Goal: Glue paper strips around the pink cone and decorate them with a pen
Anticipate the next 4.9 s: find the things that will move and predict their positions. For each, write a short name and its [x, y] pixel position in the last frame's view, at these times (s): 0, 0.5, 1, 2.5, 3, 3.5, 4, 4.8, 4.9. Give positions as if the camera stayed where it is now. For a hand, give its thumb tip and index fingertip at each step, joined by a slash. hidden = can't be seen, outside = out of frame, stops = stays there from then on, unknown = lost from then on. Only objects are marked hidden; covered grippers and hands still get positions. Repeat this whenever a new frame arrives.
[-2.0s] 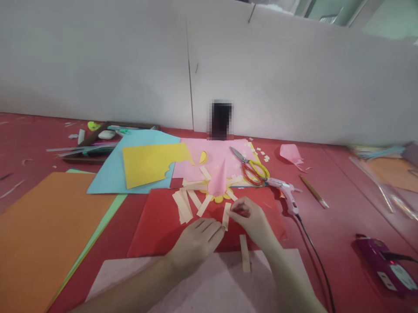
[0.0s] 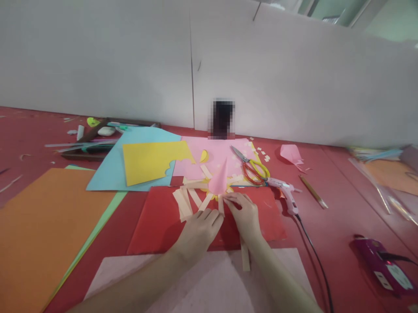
left hand: [173, 226]/[182, 222] [177, 225]/[181, 222] [176, 216]/[174, 202] [175, 218]/[175, 201] [176, 219]/[175, 202] [184, 231]/[185, 212] [184, 234]/[184, 219] [184, 233]/[182, 207] [184, 232]/[182, 207]

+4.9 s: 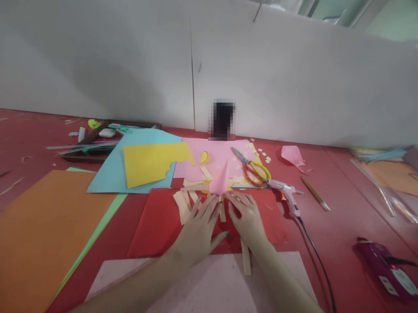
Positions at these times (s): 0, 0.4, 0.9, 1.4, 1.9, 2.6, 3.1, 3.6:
pink hot glue gun: [287, 191] [287, 191] [287, 191] [287, 191] [287, 191] [287, 191] [291, 192] [296, 187]
left hand: [184, 234]/[183, 209] [181, 232]/[179, 211] [180, 232]/[179, 211] [180, 232]/[181, 213] [180, 233]/[181, 213] [181, 230]/[181, 208] [174, 210]/[176, 199] [189, 175]/[187, 170]
right hand: [191, 207]/[184, 198] [184, 213]/[179, 203] [183, 212]/[178, 203] [184, 212]/[178, 203] [184, 213]/[179, 208] [239, 195]/[237, 193] [243, 195]/[246, 199] [248, 192]/[246, 197]

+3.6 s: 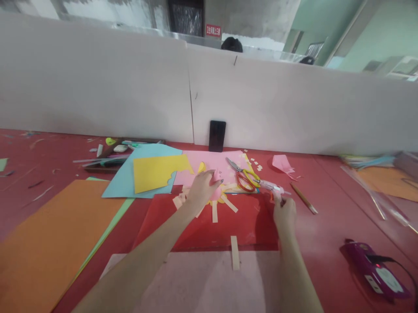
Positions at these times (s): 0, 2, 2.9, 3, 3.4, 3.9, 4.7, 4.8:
pink hot glue gun: [275, 190] [240, 198] [220, 195] stops
left hand: [181, 181]/[180, 177] [161, 219]/[167, 216] [156, 223]/[167, 218] [156, 223]/[167, 218] [156, 222]/[167, 218] [155, 223]/[167, 218] [163, 219]/[167, 215] [163, 218]/[167, 215]
right hand: [236, 197]/[237, 202] [205, 192]/[210, 193] [173, 153]/[178, 151] [173, 153]/[178, 151] [173, 152]/[179, 151] [172, 154]/[177, 150] [209, 203]/[214, 201] [204, 204]/[214, 202]

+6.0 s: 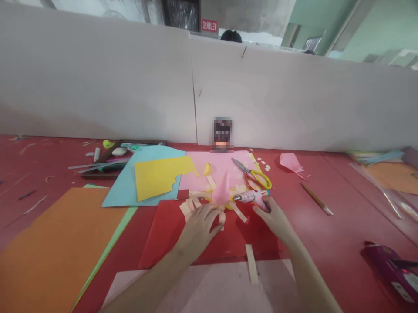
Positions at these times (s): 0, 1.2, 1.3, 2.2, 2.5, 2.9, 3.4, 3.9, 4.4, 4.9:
pink hot glue gun: [255, 197] [246, 199] [245, 199] [246, 199] [246, 199] [245, 199] [252, 196] [256, 193] stops
left hand: [180, 226]/[181, 219] [173, 233]/[180, 232] [173, 233]/[180, 232] [174, 232]/[180, 232] [173, 233]/[180, 232] [173, 233]/[180, 231] [174, 233]/[181, 230] [178, 230]/[179, 210] [179, 231]/[182, 223] [178, 223]/[180, 226]
right hand: [214, 209]/[218, 209] [209, 216]/[214, 208] [210, 215]/[214, 208] [210, 215]/[214, 207] [211, 214]/[214, 208] [212, 214]/[214, 208] [210, 210]/[220, 205] [214, 207]/[225, 203] stops

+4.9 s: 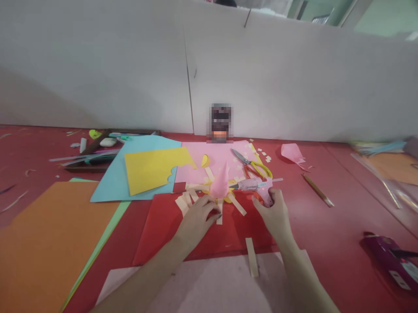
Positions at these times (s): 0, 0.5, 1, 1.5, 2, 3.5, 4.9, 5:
short beige paper strip: [219, 212] [220, 212] [220, 212] [220, 212] [220, 212] [240, 209] [224, 216] [224, 216]
pink hot glue gun: [260, 186] [259, 186] [259, 186] [260, 186] [263, 185] [279, 181] [257, 190] [256, 190]
pink paper cone on yellow flower base: [220, 183] [220, 183] [220, 183] [220, 183] [220, 183] [226, 174] [219, 184] [219, 184]
left hand: [177, 216]/[179, 219] [176, 216]/[181, 205] [177, 216]/[180, 207] [176, 215]/[179, 206] [175, 214]/[178, 205] [187, 157]/[189, 157] [178, 216]/[178, 204] [178, 216]/[179, 205]
right hand: [213, 200]/[224, 196] [213, 201]/[223, 196] [212, 201]/[222, 196] [213, 200]/[221, 196] [212, 199]/[221, 193] [224, 193]/[232, 192] [213, 203]/[222, 198] [212, 204]/[222, 199]

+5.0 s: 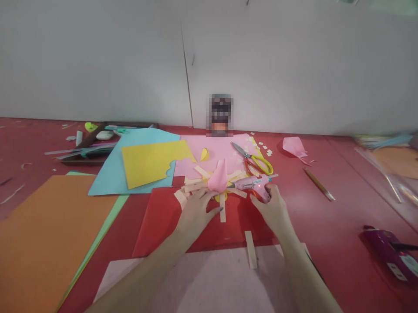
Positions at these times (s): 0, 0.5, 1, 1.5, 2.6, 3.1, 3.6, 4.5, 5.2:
pink hot glue gun: [257, 184] [256, 184] [253, 186] [252, 187] [253, 186] [253, 186] [264, 181] [268, 180] [268, 180]
left hand: [178, 210]/[178, 199] [178, 210]/[181, 198] [179, 209]/[180, 207] [179, 210]/[179, 211] [178, 210]/[178, 212] [178, 210]/[178, 212] [178, 210]/[177, 212] [182, 218]/[181, 218] [181, 216]/[182, 201]
right hand: [212, 198]/[222, 193] [212, 198]/[221, 193] [211, 202]/[217, 194] [211, 202]/[217, 194] [214, 199]/[217, 194] [215, 199]/[217, 195] [218, 195]/[228, 190] stops

